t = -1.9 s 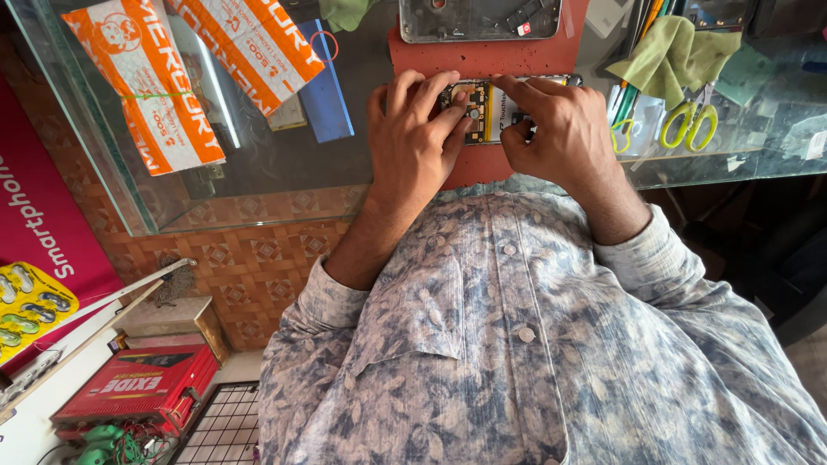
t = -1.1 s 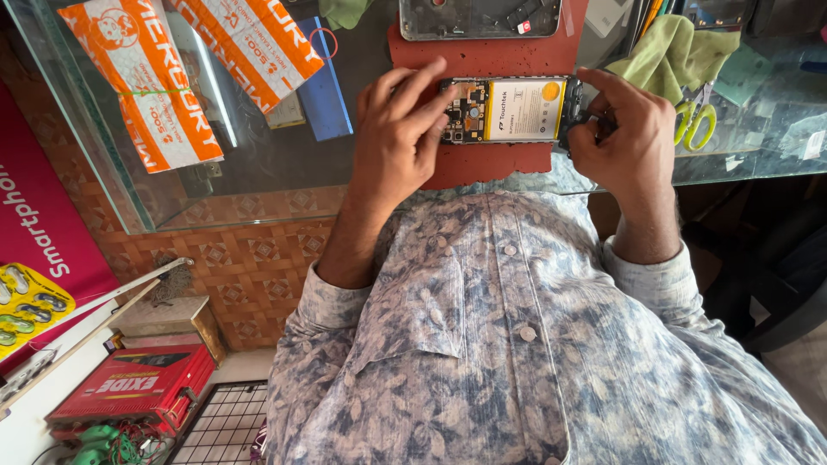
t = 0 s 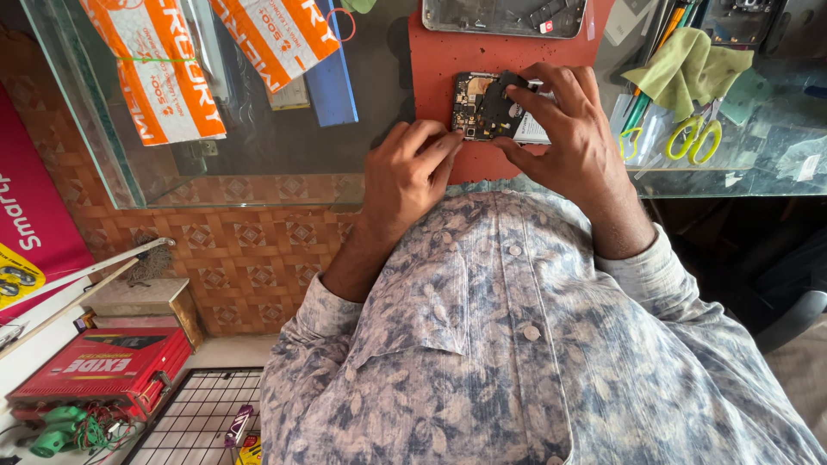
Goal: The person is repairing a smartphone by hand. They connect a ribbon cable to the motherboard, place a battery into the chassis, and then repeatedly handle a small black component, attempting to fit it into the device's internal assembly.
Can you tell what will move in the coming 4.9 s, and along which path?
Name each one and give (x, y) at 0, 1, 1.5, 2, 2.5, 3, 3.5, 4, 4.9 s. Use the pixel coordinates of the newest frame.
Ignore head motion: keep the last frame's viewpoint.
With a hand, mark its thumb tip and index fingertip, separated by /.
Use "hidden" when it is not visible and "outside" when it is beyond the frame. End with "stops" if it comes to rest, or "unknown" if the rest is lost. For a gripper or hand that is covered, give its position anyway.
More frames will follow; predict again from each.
black plastic motherboard cover: (500, 106) (480, 110) (479, 112) (484, 115) (485, 116) (483, 117) stops
left hand: (456, 145)/(458, 131) (447, 133)/(452, 109) (463, 129)/(470, 97) (477, 139)/(468, 104) (478, 144)/(467, 104) (479, 145)/(465, 104) (471, 140)/(490, 98) (473, 138)/(494, 98) (477, 140)/(474, 106)
right hand: (501, 144)/(512, 90) (484, 150)/(481, 100) (482, 155)/(479, 99) (499, 132)/(482, 81) (495, 140)/(479, 79) (489, 149)/(478, 83) (498, 115)/(491, 83) (492, 105)/(505, 76) (491, 118)/(498, 82)

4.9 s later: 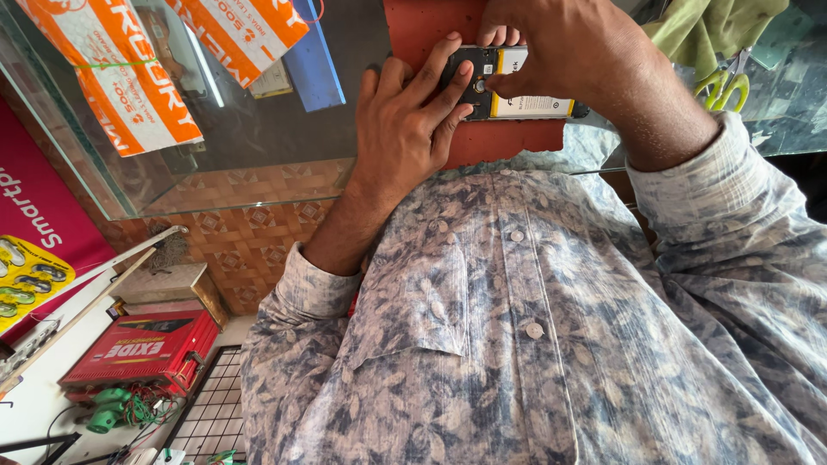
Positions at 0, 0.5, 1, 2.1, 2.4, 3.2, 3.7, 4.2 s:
open smartphone chassis with battery: (516, 84) (512, 83) (516, 82) (498, 89) (498, 89) (510, 84) (519, 76) (519, 76)
black plastic motherboard cover: (472, 83) (470, 81) (472, 80) (441, 88) (443, 90) (418, 94) (475, 132) (494, 135)
left hand: (472, 107)/(466, 69) (470, 107)/(466, 67) (491, 108)/(460, 59) (455, 114)/(437, 67) (447, 119)/(431, 66) (390, 102)/(386, 56) (428, 127)/(443, 84) (462, 131)/(473, 127)
right hand: (486, 80)/(492, 38) (477, 88)/(489, 41) (581, 38)/(568, 38) (557, 90)/(543, 86) (557, 91)/(542, 88) (573, 77)/(559, 72) (513, 120)/(513, 109) (539, 119)/(529, 120)

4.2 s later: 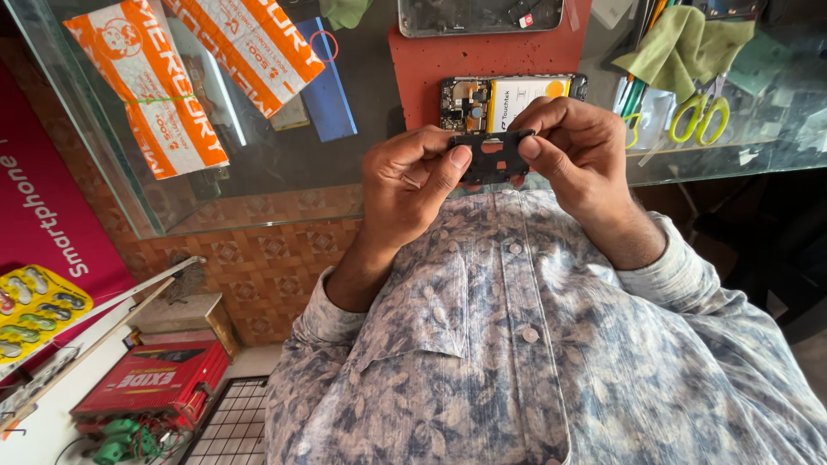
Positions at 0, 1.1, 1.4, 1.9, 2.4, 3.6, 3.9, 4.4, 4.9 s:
black plastic motherboard cover: (491, 156) (468, 111) (472, 115) (472, 105) stops
left hand: (462, 153)/(472, 150) (473, 142)/(470, 134) (474, 154)/(472, 144) (432, 131)/(427, 106) (449, 121)/(451, 99) (457, 123)/(457, 99) (455, 124)/(455, 102) (456, 132)/(456, 109) (459, 132)/(456, 109)
right hand: (532, 142)/(523, 143) (486, 156)/(498, 93) (484, 162)/(489, 105) (489, 142)/(481, 93) (481, 145)/(470, 100) (478, 142)/(467, 99) (477, 142)/(467, 96) stops

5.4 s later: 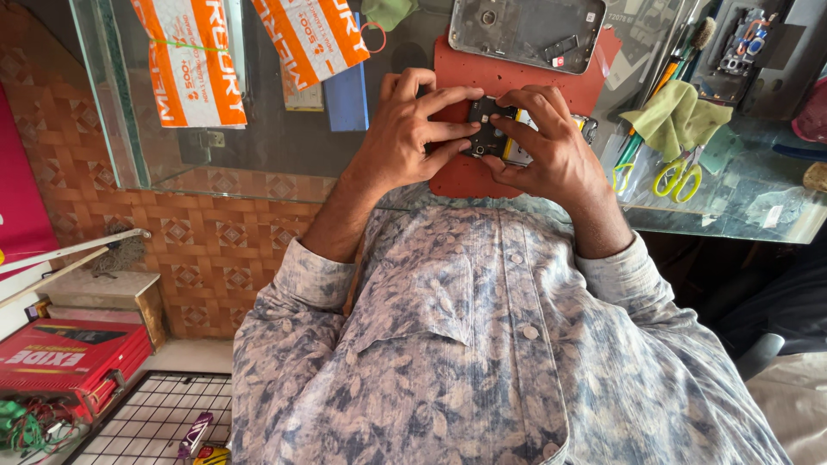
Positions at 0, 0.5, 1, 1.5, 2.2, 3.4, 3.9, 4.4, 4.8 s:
left hand: (466, 145)/(475, 132) (472, 141)/(468, 131) (465, 145)/(467, 128) (460, 149)/(469, 125) (459, 154)/(477, 104) (459, 154)/(475, 112) stops
right hand: (489, 161)/(492, 117) (489, 162)/(492, 119) (489, 164)/(492, 118) (487, 165)/(489, 121) (489, 165)/(493, 119) (488, 163)/(493, 116) (489, 162)/(493, 117) (493, 161)/(500, 118) (646, 87)/(661, 83)

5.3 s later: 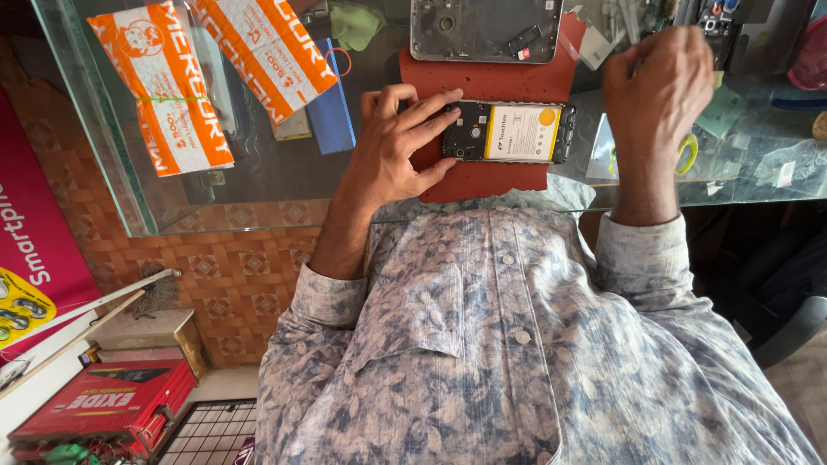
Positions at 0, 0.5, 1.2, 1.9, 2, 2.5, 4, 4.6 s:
metal tweezers: hidden (708, 41) (513, 142) (501, 145) (501, 143) (634, 53) (606, 55) (606, 55)
olive green cleaning cloth: (643, 94) (626, 91) (637, 76) stops
left hand: (451, 164)/(455, 114) (453, 164)/(454, 89) (447, 162)/(451, 83) (446, 160)/(451, 86) (449, 156)/(454, 85) (447, 156)/(471, 105) (466, 163)/(472, 119) (468, 162)/(469, 123)
right hand: (644, 64)/(651, 58) (714, 29)/(718, 34) (503, 150)/(509, 135) (485, 153)/(489, 142) (485, 153)/(489, 141) (621, 67)/(633, 41) (495, 102)/(504, 95) (492, 97)/(506, 88)

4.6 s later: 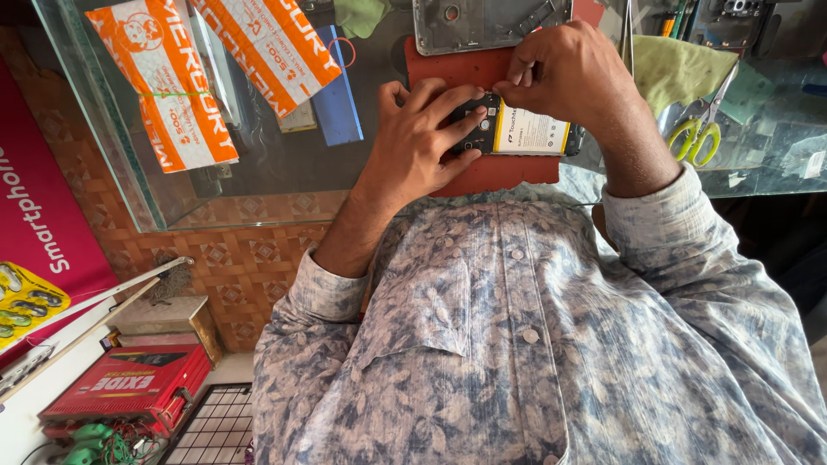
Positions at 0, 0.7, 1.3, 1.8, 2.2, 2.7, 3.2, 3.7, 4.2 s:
right hand: (501, 87)/(517, 78) (495, 108)/(511, 87) (488, 139)/(507, 90) (494, 121)/(508, 84) (498, 121)/(509, 84) (497, 121)/(511, 87) (496, 123)/(515, 88) (495, 125)/(513, 88) (489, 135)/(509, 89)

